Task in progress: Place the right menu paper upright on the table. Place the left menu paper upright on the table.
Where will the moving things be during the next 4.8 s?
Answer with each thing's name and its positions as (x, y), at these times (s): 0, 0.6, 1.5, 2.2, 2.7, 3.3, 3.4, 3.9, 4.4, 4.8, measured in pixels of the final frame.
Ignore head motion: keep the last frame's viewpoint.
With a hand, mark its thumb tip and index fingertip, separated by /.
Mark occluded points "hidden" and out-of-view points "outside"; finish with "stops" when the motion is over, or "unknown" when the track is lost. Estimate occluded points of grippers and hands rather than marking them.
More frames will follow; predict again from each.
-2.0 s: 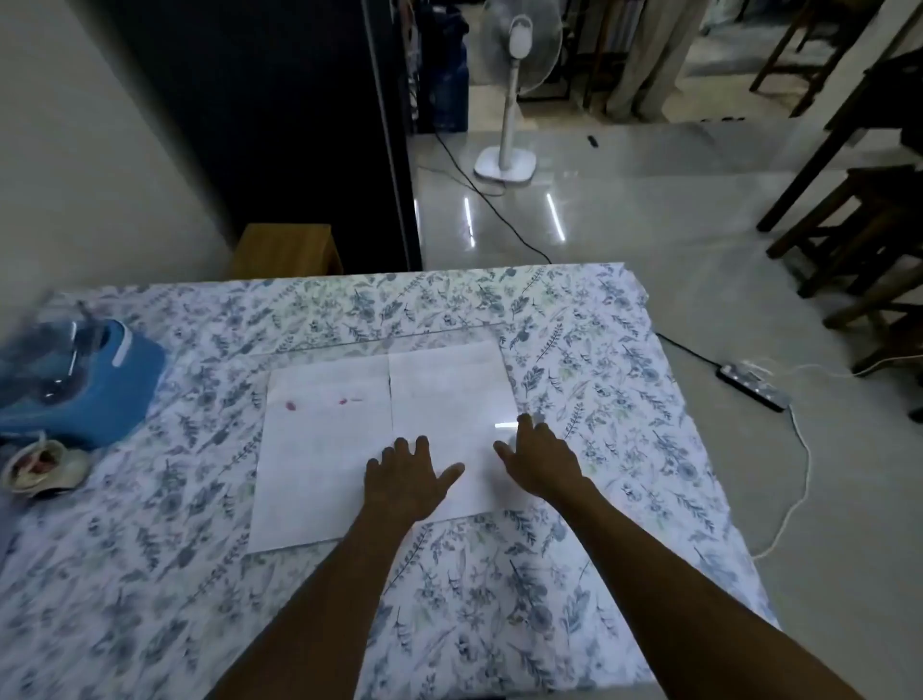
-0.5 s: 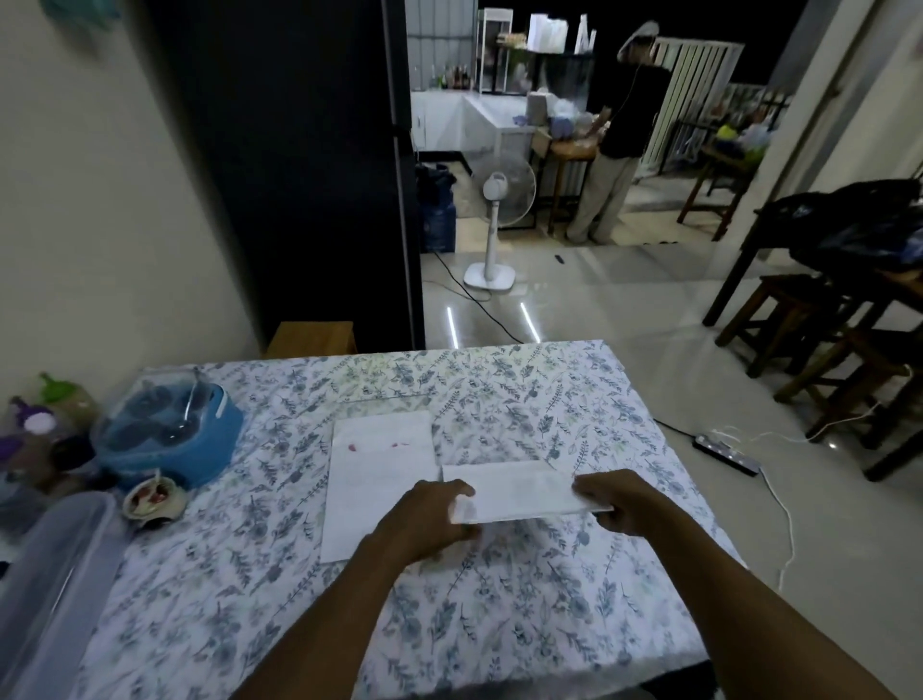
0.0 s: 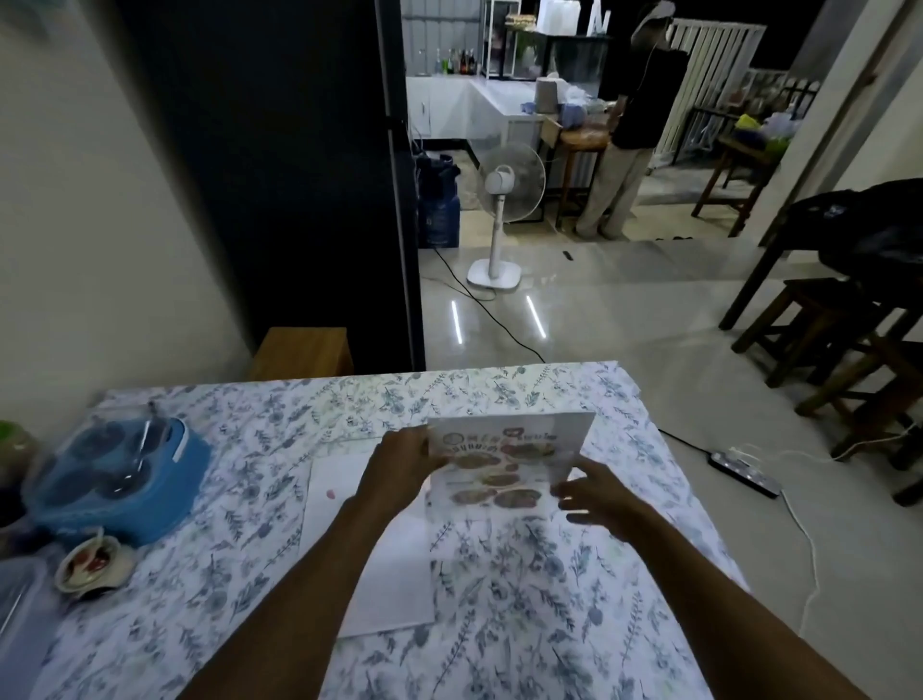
Thai food menu in acrylic stand: (503, 465) (498, 440) stops
Chinese food menu in acrylic stand: (369, 537) (369, 537) (369, 537) (342, 538) (311, 624) (299, 528) (301, 505) (302, 469) stops
left hand: (454, 459)/(451, 447) (457, 456)/(444, 442) (351, 547)/(332, 543) (288, 588)/(270, 572) (211, 661)/(201, 653) (198, 496)/(202, 521) (204, 464)/(212, 490) (233, 434)/(232, 444) (242, 443)/(239, 447) (271, 489)/(237, 466)
right hand: (558, 489)/(553, 474) (529, 504)/(549, 499) (432, 557)/(486, 551) (402, 581)/(412, 587) (407, 648)/(412, 627) (382, 486)/(393, 496) (379, 465)/(386, 471) (373, 423)/(381, 432) (372, 420)/(384, 430) (384, 434)/(394, 439)

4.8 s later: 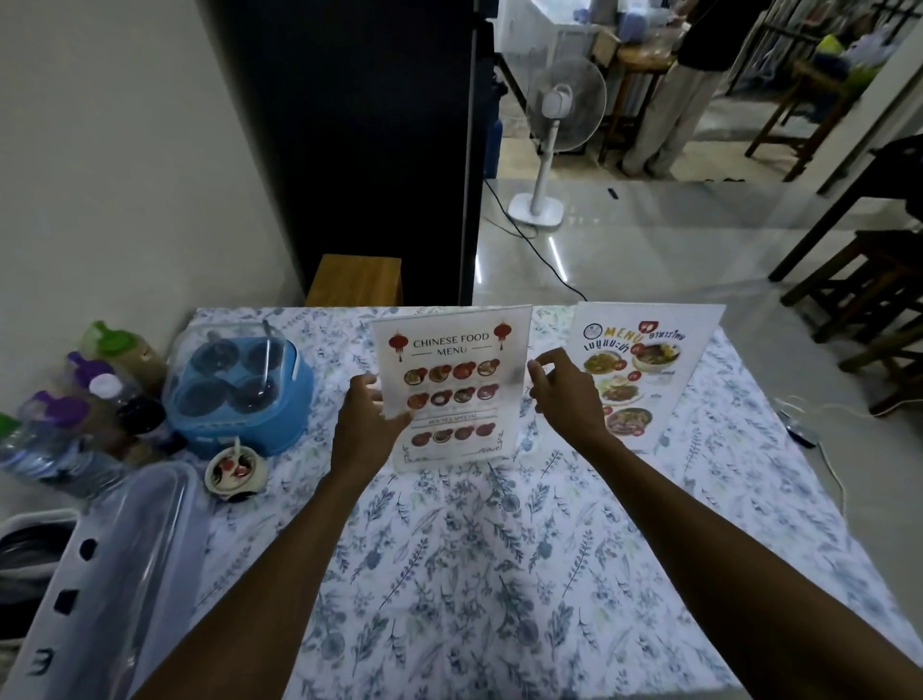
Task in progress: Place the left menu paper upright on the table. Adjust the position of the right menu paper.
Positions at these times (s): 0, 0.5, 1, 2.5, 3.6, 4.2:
Thai food menu in acrylic stand: (635, 380) (635, 380) (635, 380) (708, 256) (687, 262) (692, 263)
left hand: (418, 409)/(378, 386) (505, 434)/(467, 433) (572, 421)/(521, 408) (664, 294)/(647, 291) (651, 293)/(629, 295) (643, 325)/(616, 323)
right hand: (529, 362)/(534, 368) (589, 418)/(591, 423) (658, 443)/(675, 434) (727, 293)/(739, 289) (715, 310)/(721, 313) (717, 352)/(734, 341)

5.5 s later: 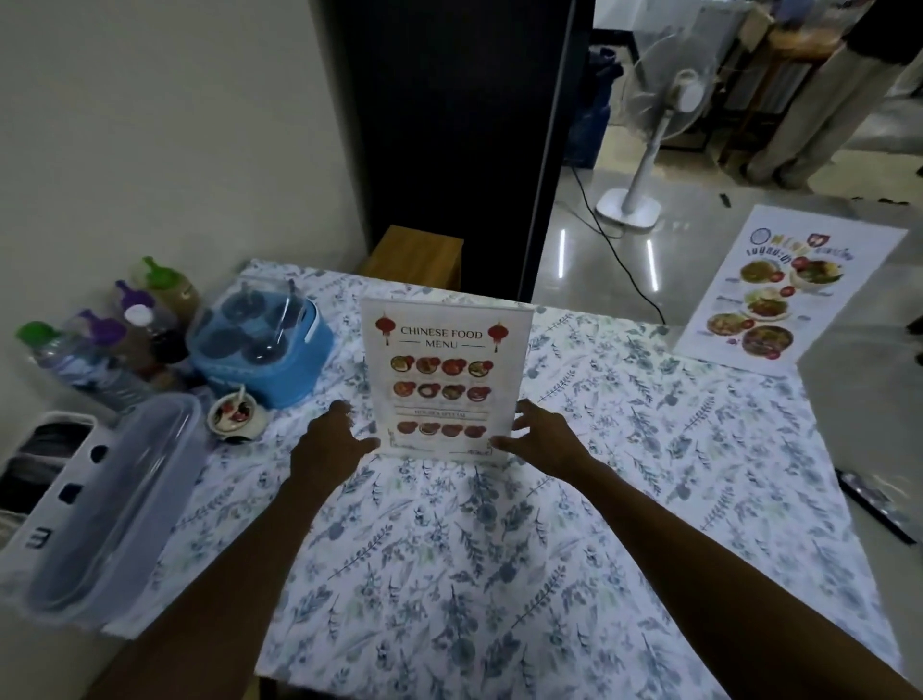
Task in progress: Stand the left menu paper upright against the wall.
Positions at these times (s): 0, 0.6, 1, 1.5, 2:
Chinese food menu in acrylic stand: (444, 382) (494, 339) (465, 273) (308, 216) (251, 209)
left hand: (382, 438)/(352, 411) (435, 351)/(430, 346) (401, 279)/(398, 278) (255, 226)/(254, 227) (205, 229)/(204, 231)
right hand: (496, 441)/(507, 412) (555, 381)/(549, 377) (513, 319)/(515, 319) (356, 266)/(362, 268) (300, 252)/(307, 246)

